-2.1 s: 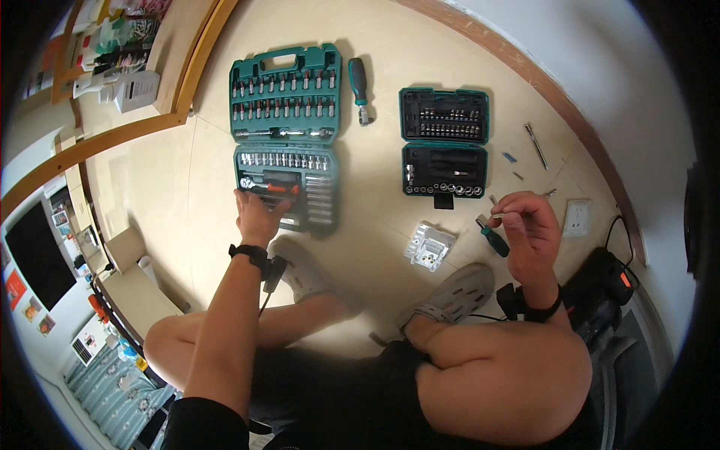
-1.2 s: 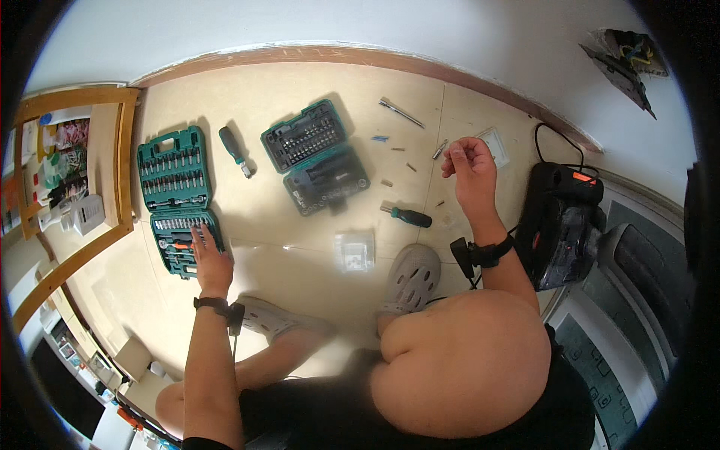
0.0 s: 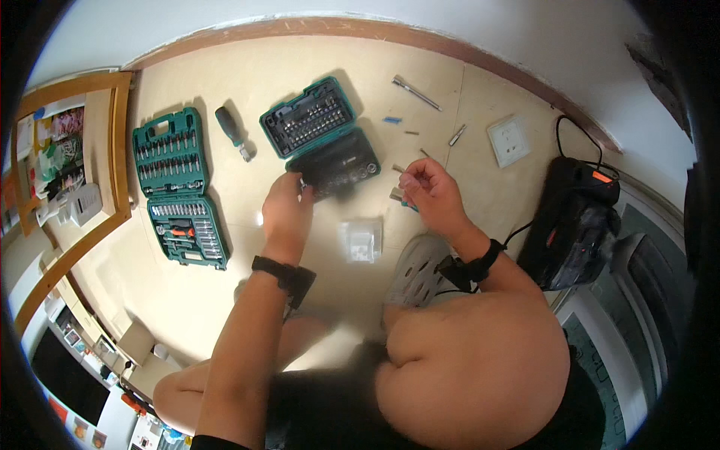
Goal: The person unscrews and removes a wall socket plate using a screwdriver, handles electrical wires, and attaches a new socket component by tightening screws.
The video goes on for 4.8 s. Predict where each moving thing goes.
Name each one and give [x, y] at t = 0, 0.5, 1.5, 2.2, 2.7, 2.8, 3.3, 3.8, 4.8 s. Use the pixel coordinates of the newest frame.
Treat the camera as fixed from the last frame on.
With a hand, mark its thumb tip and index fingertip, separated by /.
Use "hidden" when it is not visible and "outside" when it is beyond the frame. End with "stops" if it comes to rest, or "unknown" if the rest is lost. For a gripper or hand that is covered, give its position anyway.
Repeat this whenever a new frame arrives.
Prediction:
green and black screwdriver: [405, 201] [405, 201] [405, 201] [405, 201] [405, 201] [405, 201] [405, 201] [417, 202] [559, 209]
Phillips screwdriver bit: hidden [425, 151] hidden hidden hidden hidden hidden hidden [570, 103]
left hand: [308, 188]/[299, 177] [309, 187]/[297, 175] [331, 129]/[316, 100] [648, 101]/[651, 90] [649, 103]/[646, 73] [647, 97]/[643, 69] unknown
right hand: [405, 177]/[407, 178] [427, 161]/[428, 161] [421, 118]/[423, 114] unknown

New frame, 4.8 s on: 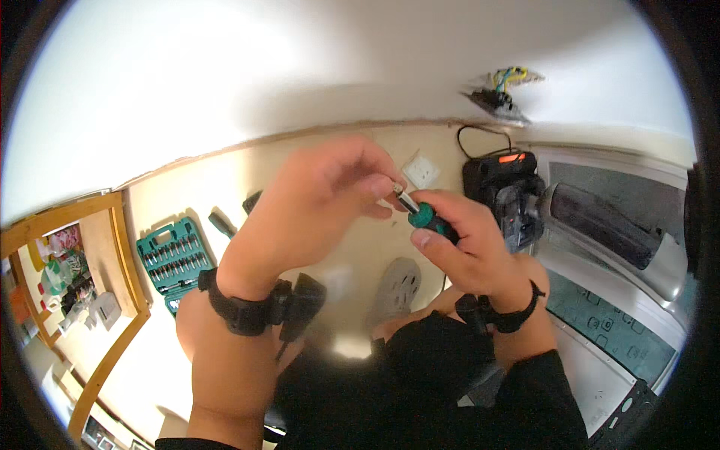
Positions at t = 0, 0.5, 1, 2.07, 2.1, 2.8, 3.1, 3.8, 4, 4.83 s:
green and black screwdriver: [430, 220] [439, 226] [546, 144] [521, 131] [522, 131] [528, 124] [524, 130] [527, 164] [516, 166] [531, 135]
dark grey wall socket plate: [496, 105] [496, 105] [490, 105] [477, 99] [478, 99] [487, 104] [486, 105] [506, 115] [504, 116] [493, 117]
Phillips screwdriver bit: [397, 188] [461, 143] [508, 109] [498, 111] [498, 111] [493, 107] [489, 108] [512, 140] [501, 143] [496, 104]
left hand: [386, 178]/[395, 177] [404, 202]/[404, 189] [467, 96]/[491, 100] [485, 114]/[501, 101] [485, 114]/[501, 100] [471, 108]/[493, 86] [469, 106]/[490, 89] [469, 110]/[491, 99] [472, 113]/[487, 105] [475, 131]/[471, 92]
right hand: [418, 240]/[411, 206] [428, 244]/[422, 226] [545, 151]/[545, 140] [524, 133]/[522, 142] [522, 133]/[520, 143] [519, 132]/[524, 139] [513, 135]/[516, 141] [523, 170]/[514, 161] [511, 173]/[503, 166] [519, 142]/[521, 128]

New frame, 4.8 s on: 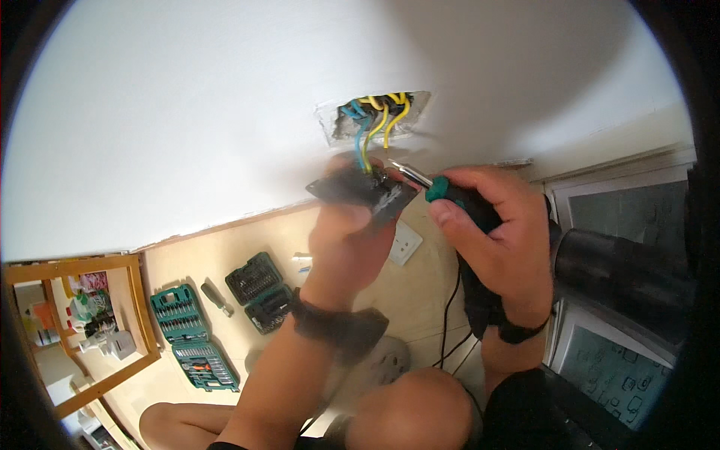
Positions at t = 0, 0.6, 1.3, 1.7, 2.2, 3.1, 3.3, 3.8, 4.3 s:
green and black screwdriver: [452, 196] [398, 156] [442, 210] [431, 224] [454, 216] [431, 227] [433, 230] [435, 212] [407, 226]
dark grey wall socket plate: [363, 191] [375, 197] [370, 200] [359, 202] [351, 200] stops
Phillips screwdriver bit: [394, 163] [341, 136] [390, 194] [383, 205] [397, 191] [382, 202] [382, 203] [378, 202] [371, 207]
left hand: [357, 213]/[368, 155] [369, 217]/[367, 159] [352, 219]/[362, 150] [358, 227]/[346, 159] [331, 218]/[355, 158] [361, 229]/[335, 159] [361, 232]/[337, 160] [364, 230]/[335, 158] [357, 232]/[331, 158]
right hand: [439, 210]/[448, 186] [391, 165]/[390, 154] [436, 226]/[440, 201] [430, 234]/[435, 222] [459, 226]/[446, 205] [432, 212]/[417, 222] [437, 215]/[418, 231] [427, 220]/[421, 210] [416, 227]/[405, 228]

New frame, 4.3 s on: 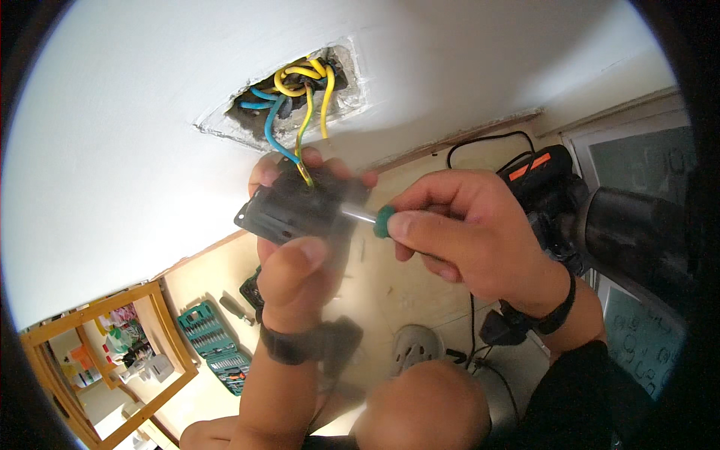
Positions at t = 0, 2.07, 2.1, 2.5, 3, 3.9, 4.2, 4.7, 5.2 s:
green and black screwdriver: [388, 223] [397, 216] [397, 216] [389, 205] [376, 188] [456, 212] [434, 182] [386, 224] [410, 210]
dark grey wall socket plate: [299, 209] [294, 213] [293, 213] [291, 214] [283, 207] [304, 182] [319, 179] [280, 201] [284, 203]
Phillips screwdriver bit: [339, 208] [331, 211] [332, 211] [326, 208] [318, 200] [425, 153] [399, 105] [345, 197] [340, 177]
left hand: [318, 246]/[276, 161] [270, 206]/[279, 161] [272, 206]/[280, 162] [271, 205]/[282, 162] [254, 195]/[281, 158] [236, 213]/[303, 164] [263, 203]/[320, 185] [339, 214]/[254, 166] [295, 225]/[276, 159]
right hand: [398, 224]/[388, 225] [372, 238]/[388, 208] [371, 242]/[385, 207] [366, 232]/[378, 201] [362, 217]/[385, 190] [422, 244]/[431, 206] [374, 217]/[413, 162] [347, 241]/[358, 203] [416, 231]/[403, 200]

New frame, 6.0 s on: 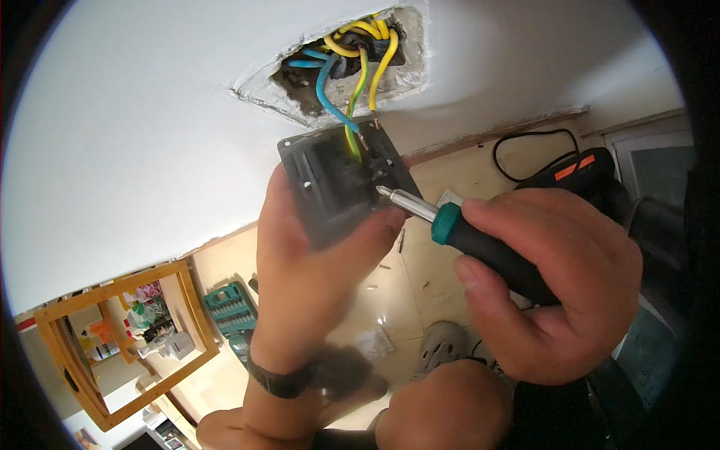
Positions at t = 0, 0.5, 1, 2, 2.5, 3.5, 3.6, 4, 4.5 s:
green and black screwdriver: [472, 241] [443, 251] [422, 230] [401, 211] [426, 242] [432, 235] [411, 229] [404, 236] [397, 235]
Phillips screwdriver bit: [384, 191] [375, 193] [373, 195] [367, 194] [383, 197] [379, 197] [378, 200] [373, 201] [365, 205]
left hand: [395, 214]/[356, 146] [404, 210]/[357, 157] [409, 206]/[354, 169] [399, 203]/[345, 165] [409, 209]/[365, 151] [400, 216]/[346, 151] [399, 217]/[343, 148] [397, 219]/[343, 151] [387, 221]/[342, 151]
right hand: [483, 260]/[485, 205] [447, 265]/[446, 218] [433, 258]/[429, 229] [449, 243]/[435, 222] [423, 270]/[437, 234] [411, 266]/[442, 243] [409, 281]/[437, 251] [399, 280]/[428, 235] [410, 246]/[426, 248]

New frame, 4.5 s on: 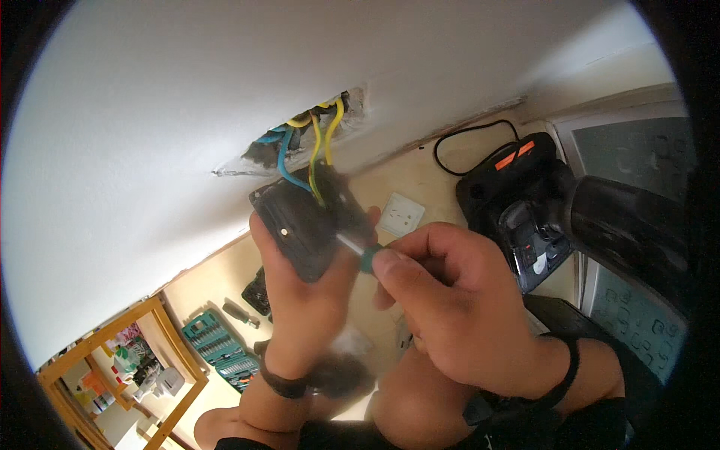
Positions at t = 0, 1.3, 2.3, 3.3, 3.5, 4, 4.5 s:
green and black screwdriver: [369, 260] [401, 286] [373, 274] [381, 277] stops
dark grey wall socket plate: [311, 219] hidden [353, 186] stops
Phillips screwdriver bit: [338, 235] [298, 305] hidden [313, 375] [313, 373] [314, 370] [322, 368]
long chrome extension bar: hidden [323, 250] [323, 250] [338, 287] [331, 343] [327, 363] [327, 365]
left hand: [354, 240]/[308, 184] [287, 311]/[292, 304] [312, 406]/[313, 400] [300, 378]/[305, 377] [307, 373]/[309, 370] [308, 376]/[309, 373] [313, 376]/[312, 374]
right hand: [380, 265]/[392, 263] [409, 285]/[403, 279] [372, 270]/[367, 262] [338, 295]/[339, 291] [338, 354]/[333, 347] [341, 363]/[330, 364] [342, 366]/[328, 364]

